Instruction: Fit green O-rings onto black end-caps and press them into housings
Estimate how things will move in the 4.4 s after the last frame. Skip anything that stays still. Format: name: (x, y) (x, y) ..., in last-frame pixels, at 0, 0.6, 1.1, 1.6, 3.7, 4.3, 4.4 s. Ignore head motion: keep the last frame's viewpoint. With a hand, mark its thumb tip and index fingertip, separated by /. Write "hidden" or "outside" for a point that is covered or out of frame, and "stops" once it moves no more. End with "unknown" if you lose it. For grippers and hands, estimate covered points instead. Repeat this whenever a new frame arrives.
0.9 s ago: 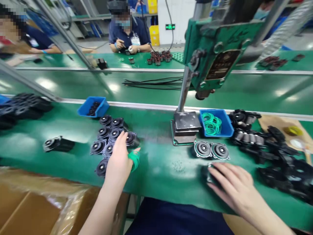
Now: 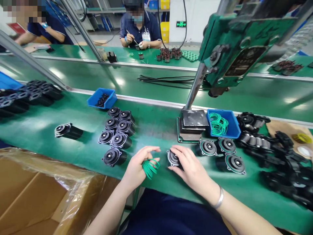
bunch of green O-rings: (150, 168) (157, 179) (163, 170) (164, 174) (117, 179) (160, 170) (163, 174)
black housing with end-cap: (175, 157) (176, 157) (176, 156) (177, 157) hidden (217, 164) (217, 164)
black housing with end-cap: (113, 157) (113, 157) (113, 157) (113, 157) (112, 159) (165, 153) (168, 155)
green O-ring: hidden (178, 156) (176, 158) (177, 163) hidden hidden hidden
left hand: (157, 159)/(159, 150) (162, 166)/(170, 155) (174, 165)/(173, 159) (173, 166)/(174, 163) (125, 161)/(102, 146) (162, 161)/(159, 143) (166, 166)/(162, 148)
right hand: (172, 168)/(171, 150) (185, 162)/(186, 163) (183, 159)/(183, 159) (184, 166)/(181, 163) (194, 175)/(189, 158) (168, 164)/(169, 147) (170, 162)/(168, 147)

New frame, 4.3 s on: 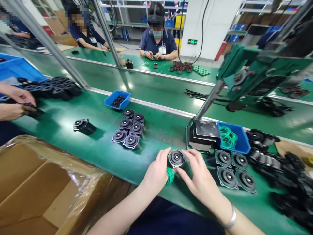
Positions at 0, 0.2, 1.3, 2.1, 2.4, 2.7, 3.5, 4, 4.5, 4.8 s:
bunch of green O-rings: (170, 176) (172, 180) (167, 166) (165, 170) (164, 173) (166, 179) (141, 160) (158, 179) (164, 183) (164, 192)
black housing with end-cap: (177, 159) (178, 161) (178, 157) (180, 161) (180, 163) (180, 162) (205, 160) (208, 157) stops
black housing with end-cap: (132, 141) (132, 141) (132, 141) (132, 141) (132, 141) (132, 141) (135, 142) (161, 159) (172, 164) (173, 164)
green O-ring: hidden hidden (179, 153) (181, 163) (180, 165) (179, 164) hidden hidden hidden hidden
left hand: (171, 166)/(170, 148) (175, 172)/(173, 153) (179, 167)/(181, 142) (174, 162)/(176, 162) (175, 169)/(175, 164) (173, 170)/(178, 169) (150, 148)/(141, 133) (165, 168)/(161, 151) (170, 169)/(171, 156) (168, 184)/(178, 174)
right hand: (179, 170)/(181, 153) (182, 169)/(180, 153) (186, 160)/(183, 159) (186, 166)/(186, 164) (184, 172)/(184, 166) (187, 174)/(183, 170) (208, 170)/(205, 156) (178, 176)/(174, 158) (174, 188)/(176, 187) (174, 191)/(181, 192)

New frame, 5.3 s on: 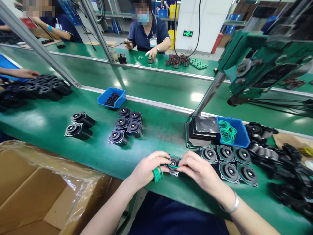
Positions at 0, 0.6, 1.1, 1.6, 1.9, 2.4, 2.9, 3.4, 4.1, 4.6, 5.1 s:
bunch of green O-rings: (157, 174) (157, 177) (171, 190) (184, 175) (137, 144) (158, 186) (146, 169) (146, 174) (147, 179) (181, 168) (120, 152)
black housing with end-cap: (174, 164) (174, 165) (181, 175) (212, 169) stops
black housing with end-cap: (134, 128) (134, 128) (134, 128) (134, 128) (134, 128) (162, 159) (162, 158) (163, 161) (163, 161) (190, 155) (195, 152)
green O-ring: hidden hidden hidden hidden hidden hidden (162, 157) (163, 162) (162, 164) hidden hidden
left hand: (168, 170)/(171, 162) (166, 171)/(168, 172) (180, 183)/(181, 173) (191, 166)/(189, 153) (139, 134)/(134, 122) (163, 171)/(160, 153) (159, 164)/(160, 148) (160, 172)/(159, 162) (158, 171)/(160, 169) (190, 165)/(190, 148) (127, 140)/(117, 129)
right hand: (180, 167)/(179, 167) (179, 178)/(177, 174) (181, 186)/(180, 168) (211, 180)/(207, 166) (198, 189)/(189, 184) (168, 185)/(167, 186) (171, 162)/(167, 161) (170, 162)/(169, 163) (171, 171)/(165, 169) (191, 198)/(182, 193) (205, 210)/(186, 197)

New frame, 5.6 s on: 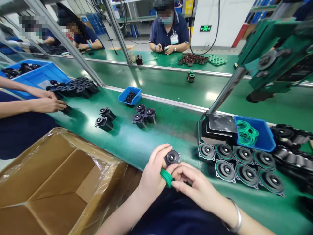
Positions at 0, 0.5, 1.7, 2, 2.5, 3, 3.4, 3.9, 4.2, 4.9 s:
bunch of green O-rings: (166, 178) (151, 182) (158, 175) (175, 182) (169, 152) (153, 145) (146, 163) (149, 172) (148, 180) (125, 167)
black housing with end-cap: (172, 158) (171, 156) (172, 157) (187, 171) (206, 166) stops
black housing with end-cap: (150, 115) (150, 115) (150, 115) (150, 115) (150, 115) (159, 132) (159, 148) stops
green O-ring: hidden hidden hidden hidden hidden hidden hidden hidden (158, 173) (165, 145)
left hand: (172, 164)/(171, 149) (156, 169)/(166, 162) (166, 166)/(167, 154) (187, 181)/(189, 163) (179, 145)/(175, 129) (161, 139)/(162, 128) (157, 158)/(159, 150) (158, 161)/(161, 148) (157, 173)/(164, 163) (139, 156)/(139, 154)
right hand: (173, 183)/(175, 182) (182, 167)/(184, 171) (180, 174)/(174, 170) (203, 201)/(193, 196) (223, 203)/(206, 191) (210, 195)/(195, 187) (177, 171)/(171, 161) (154, 177)/(158, 177) (157, 178)/(167, 179) (165, 155)/(168, 157)

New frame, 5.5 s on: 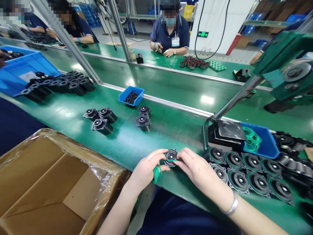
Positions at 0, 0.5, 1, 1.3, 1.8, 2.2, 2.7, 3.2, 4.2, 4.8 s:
bunch of green O-rings: (156, 174) (157, 172) (159, 179) (183, 158) (146, 133) (169, 181) (157, 175) (158, 179) (162, 188) (176, 173)
black housing with end-cap: (171, 157) (172, 157) (171, 158) (191, 147) (197, 137) stops
black housing with end-cap: (143, 122) (143, 122) (143, 122) (143, 122) (144, 120) (169, 158) (167, 158) (176, 168) (176, 169) (183, 157)
green O-ring: hidden hidden hidden hidden hidden hidden (184, 158) (176, 170) (176, 172) hidden
left hand: (169, 168)/(168, 160) (169, 167)/(170, 160) (171, 172)/(170, 159) (194, 158)/(196, 141) (149, 125)/(145, 117) (174, 164)/(174, 150) (170, 170)/(166, 149) (169, 171)/(170, 171) (173, 180)/(171, 176) (183, 165)/(186, 149)
right hand: (176, 164)/(177, 163) (176, 167)/(175, 165) (181, 173)/(177, 174) (205, 186)/(196, 184) (217, 195)/(204, 189) (184, 187)/(181, 185) (189, 168)/(192, 172) (182, 171)/(181, 170) (186, 185)/(177, 181) (214, 188)/(203, 186)

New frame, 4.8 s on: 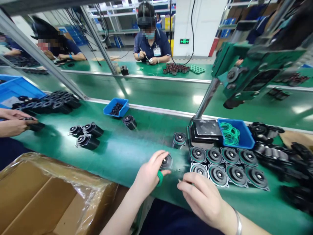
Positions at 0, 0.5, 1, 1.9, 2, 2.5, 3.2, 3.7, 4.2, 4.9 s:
bunch of green O-rings: (160, 178) (169, 150) (170, 141) (157, 140) (157, 141) (156, 140) (147, 133) (141, 167) (151, 184) (141, 189)
black housing with end-cap: (179, 139) (181, 138) (183, 129) (173, 130) (173, 129) (170, 125) (173, 127) stops
black housing with end-cap: (166, 161) (169, 136) (173, 126) (160, 129) (160, 130) (158, 129) (161, 126) stops
black housing with end-cap: (129, 121) (129, 121) (129, 121) (129, 121) (129, 121) (129, 121) (129, 121) (148, 152) (154, 163) (153, 166)
left hand: (168, 169)/(168, 153) (177, 145)/(176, 130) (179, 137)/(178, 124) (164, 135)/(163, 123) (164, 135)/(162, 124) (163, 136)/(161, 124) (151, 126)/(146, 111) (150, 159)/(149, 141) (152, 170)/(148, 155) (148, 173)/(148, 161)
right hand: (189, 188)/(179, 187) (212, 180)/(203, 175) unknown

